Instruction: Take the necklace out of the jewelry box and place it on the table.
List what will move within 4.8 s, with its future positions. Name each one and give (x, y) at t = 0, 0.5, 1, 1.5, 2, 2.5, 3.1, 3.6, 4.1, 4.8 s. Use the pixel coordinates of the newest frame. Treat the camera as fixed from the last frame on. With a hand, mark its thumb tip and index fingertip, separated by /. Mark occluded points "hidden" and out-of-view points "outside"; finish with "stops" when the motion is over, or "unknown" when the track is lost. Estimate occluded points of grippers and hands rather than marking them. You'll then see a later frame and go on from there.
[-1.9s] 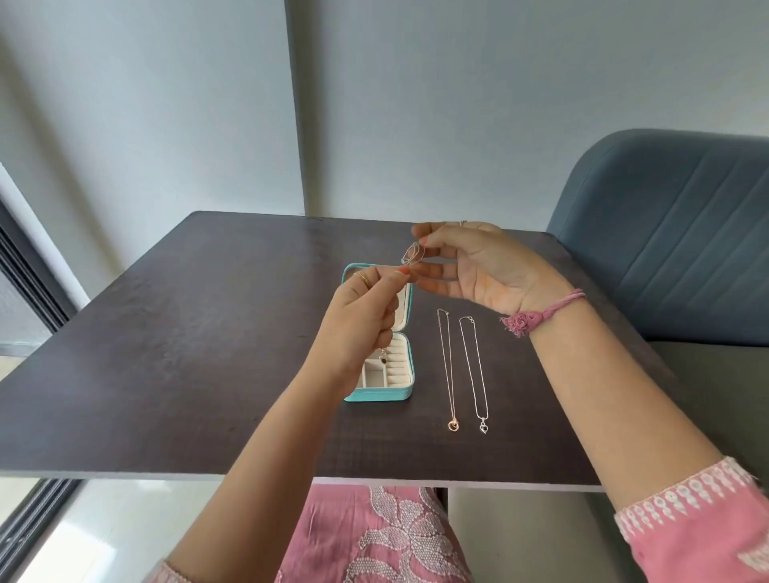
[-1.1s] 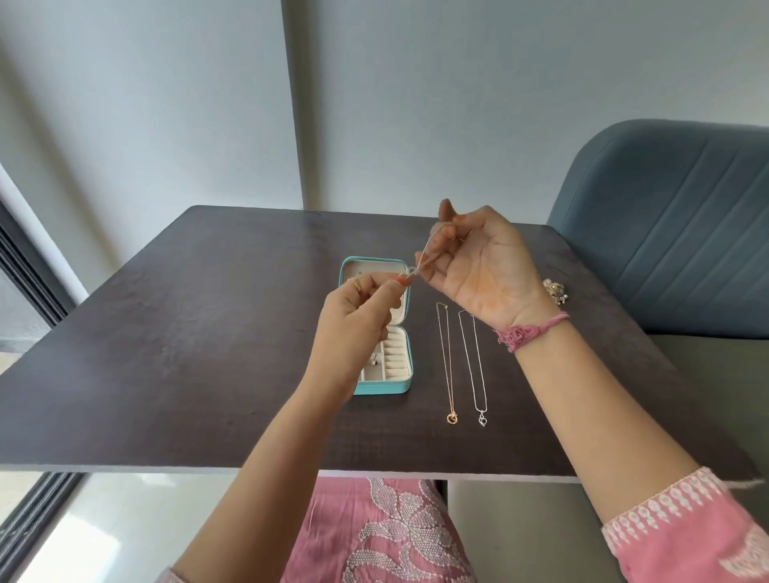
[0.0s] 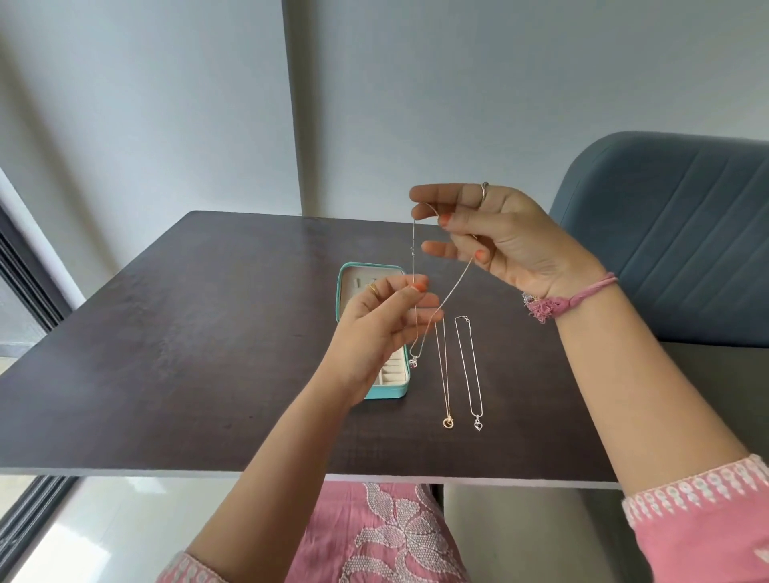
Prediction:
silver necklace with pink heart pendant: (430, 288) (440, 319) (418, 301) (421, 276) (431, 293) (435, 282) (463, 280) (504, 320) (518, 360) (508, 367)
left hand: (418, 288)/(429, 283) (410, 240)/(418, 245) (423, 234)/(424, 251) (415, 274)/(415, 284) (403, 327)/(413, 322) (395, 339)/(405, 334) (433, 370)/(441, 359) (499, 397)/(497, 392) (533, 412)/(531, 419) (519, 410)/(515, 424)
right hand: (438, 225)/(409, 205) (437, 250)/(423, 228) (423, 254)/(413, 226) (430, 217)/(426, 213) (435, 221)/(429, 219) (481, 238)/(459, 203) (488, 201)/(483, 190) (501, 252)/(494, 244) (498, 306)/(490, 305) (485, 320)/(478, 316)

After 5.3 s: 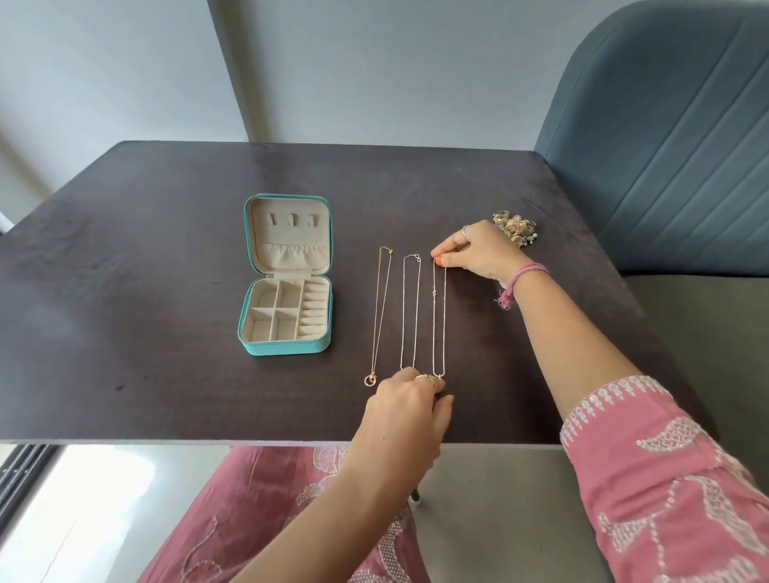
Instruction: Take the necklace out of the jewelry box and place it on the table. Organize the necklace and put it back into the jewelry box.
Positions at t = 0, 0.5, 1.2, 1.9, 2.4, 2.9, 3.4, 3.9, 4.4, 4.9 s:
silver necklace with pink heart pendant: (440, 320) (437, 323) (413, 332) stops
gold necklace with ring pendant: (380, 314) (380, 314) (380, 314) (385, 317) (367, 305) (298, 298) (227, 277) (175, 249) (140, 218) (98, 190)
left hand: (453, 380)/(450, 373) (387, 374)/(390, 356) (329, 380)/(337, 359) (327, 381)/(335, 367) (324, 329)/(329, 316) (340, 201)/(343, 189) (293, 173)/(314, 188) (211, 72)/(218, 77) (145, 27)/(161, 4) (192, 84)/(226, 60)
right hand: (437, 262)/(433, 254) (444, 256)/(438, 250) (397, 238)/(398, 237) (390, 246)/(388, 251) (392, 216)/(388, 227) (352, 193)/(347, 196) (321, 160)/(300, 152) (285, 163)/(262, 142) (270, 192)/(260, 187) (219, 248)/(208, 234)

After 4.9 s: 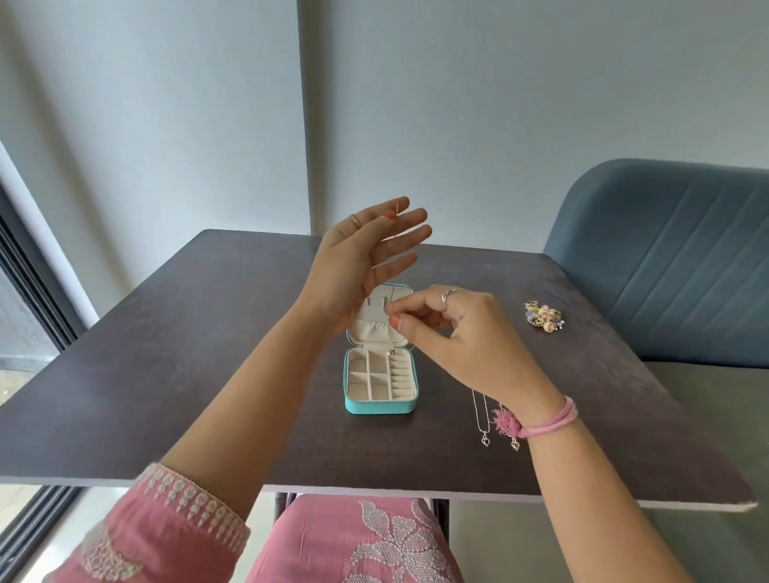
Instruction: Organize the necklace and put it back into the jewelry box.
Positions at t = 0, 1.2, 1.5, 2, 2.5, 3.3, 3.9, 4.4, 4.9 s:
gold necklace with ring pendant: (392, 282) (389, 271) (390, 293) (394, 303) (380, 315) (374, 333) (363, 344) (378, 330) (369, 321)
left hand: (394, 219)/(412, 205) (382, 213)/(417, 211) (391, 243)/(416, 238) (419, 266)/(414, 300) (412, 284)/(406, 324) (412, 296)/(408, 360) (425, 290)/(396, 362) (375, 319)/(389, 310) (384, 296)/(390, 287)
right hand: (397, 319)/(388, 309) (403, 296)/(394, 294) (391, 320)/(385, 312) (412, 292)/(407, 293) (401, 313)/(403, 301) (404, 330)/(395, 322) (379, 347)/(377, 348) (398, 330)/(392, 332) (388, 320)/(387, 319)

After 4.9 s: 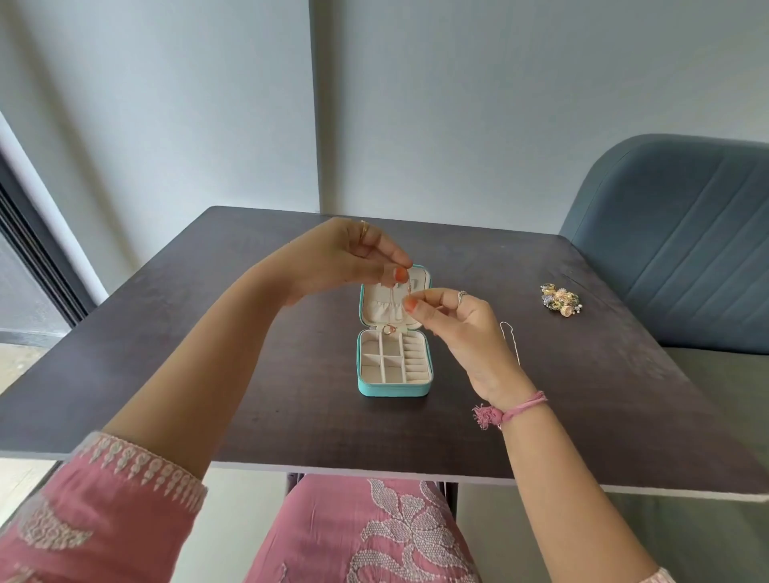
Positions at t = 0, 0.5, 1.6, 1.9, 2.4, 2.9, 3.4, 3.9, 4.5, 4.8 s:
gold necklace with ring pendant: (395, 304) (392, 297) (381, 293) (382, 301) stops
left hand: (403, 277)/(409, 268) (398, 278)/(406, 266) (386, 279)/(376, 262) (383, 289)/(376, 269) (349, 271)/(352, 242) (376, 278)/(379, 261) (367, 283)/(379, 262) (373, 283)/(378, 262) (372, 284)/(378, 262) (371, 290)/(378, 263)
right hand: (406, 302)/(405, 301) (415, 262)/(412, 246) (390, 276)/(385, 258) (392, 283)/(395, 266) (386, 282)/(390, 271) (379, 266)/(384, 264) (386, 271)/(389, 272) (375, 269)/(405, 245) (380, 272)/(411, 253) (379, 277)/(408, 259)

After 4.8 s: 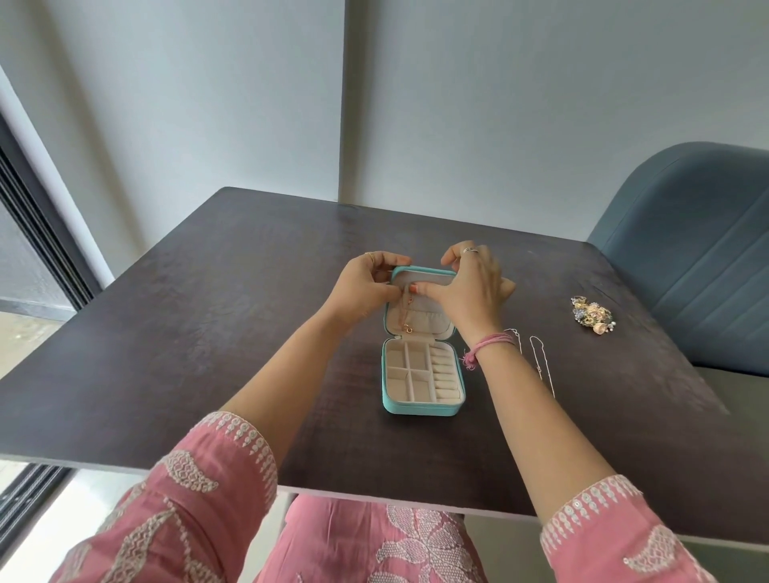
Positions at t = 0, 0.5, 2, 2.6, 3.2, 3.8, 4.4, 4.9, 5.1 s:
silver necklace with dark heart pendant: hidden hidden hidden (521, 392) (518, 389) (554, 373) (573, 326) (556, 298) (538, 302)
left hand: (399, 295)/(409, 267) (393, 333)/(400, 288) (388, 315)/(379, 284) (456, 296)/(478, 288) (498, 298)/(521, 293) (520, 280)/(530, 268) (566, 221)/(572, 258) (517, 181)/(540, 198) (507, 193)/(528, 188)
right hand: (409, 282)/(442, 264) (435, 306)/(464, 283) (439, 322)/(477, 294) (545, 309)/(537, 308) (521, 322)/(519, 324) (552, 296)/(542, 302) (570, 231)/(564, 227) (538, 287)/(529, 280) (508, 305)/(506, 302)

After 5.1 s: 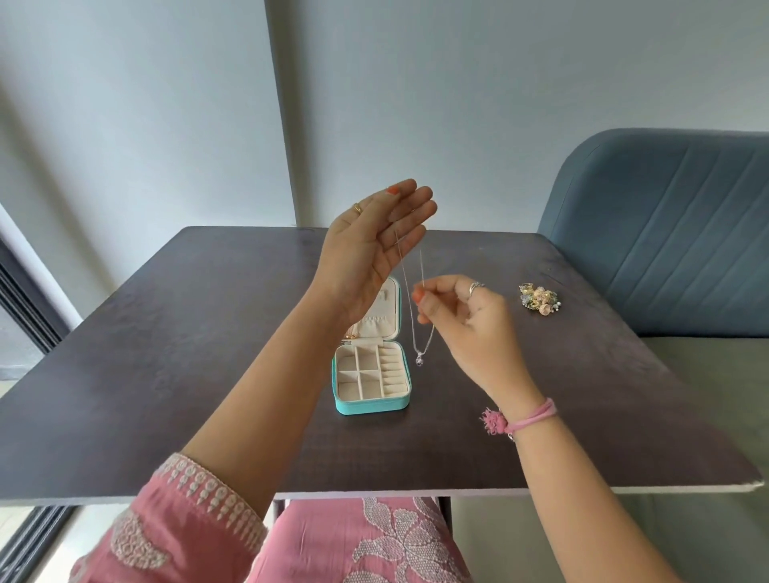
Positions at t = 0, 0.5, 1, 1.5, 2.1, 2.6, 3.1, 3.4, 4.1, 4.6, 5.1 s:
silver necklace with dark heart pendant: (416, 284) (423, 303) (416, 293) (402, 275) (403, 275) (405, 299) (402, 297) (393, 288) (383, 297) (383, 284) (373, 282)
left hand: (396, 196)/(416, 189) (420, 222)/(445, 229) (428, 219)/(416, 272) (411, 206)/(438, 227) (412, 239)/(428, 222) (417, 263)/(437, 276) (411, 261)/(427, 272) (410, 246)/(430, 258) (405, 264)/(398, 289) (405, 255)/(413, 277) (399, 248)/(416, 267)
right hand: (419, 294)/(418, 292) (418, 267)/(414, 266) (427, 238)/(429, 241) (423, 272)/(418, 270) (405, 303)/(406, 298) (416, 284)/(412, 281) (402, 275)/(400, 273) (400, 272)/(402, 276) (411, 269)/(410, 275) (411, 264)/(396, 261) (396, 269)/(392, 263)

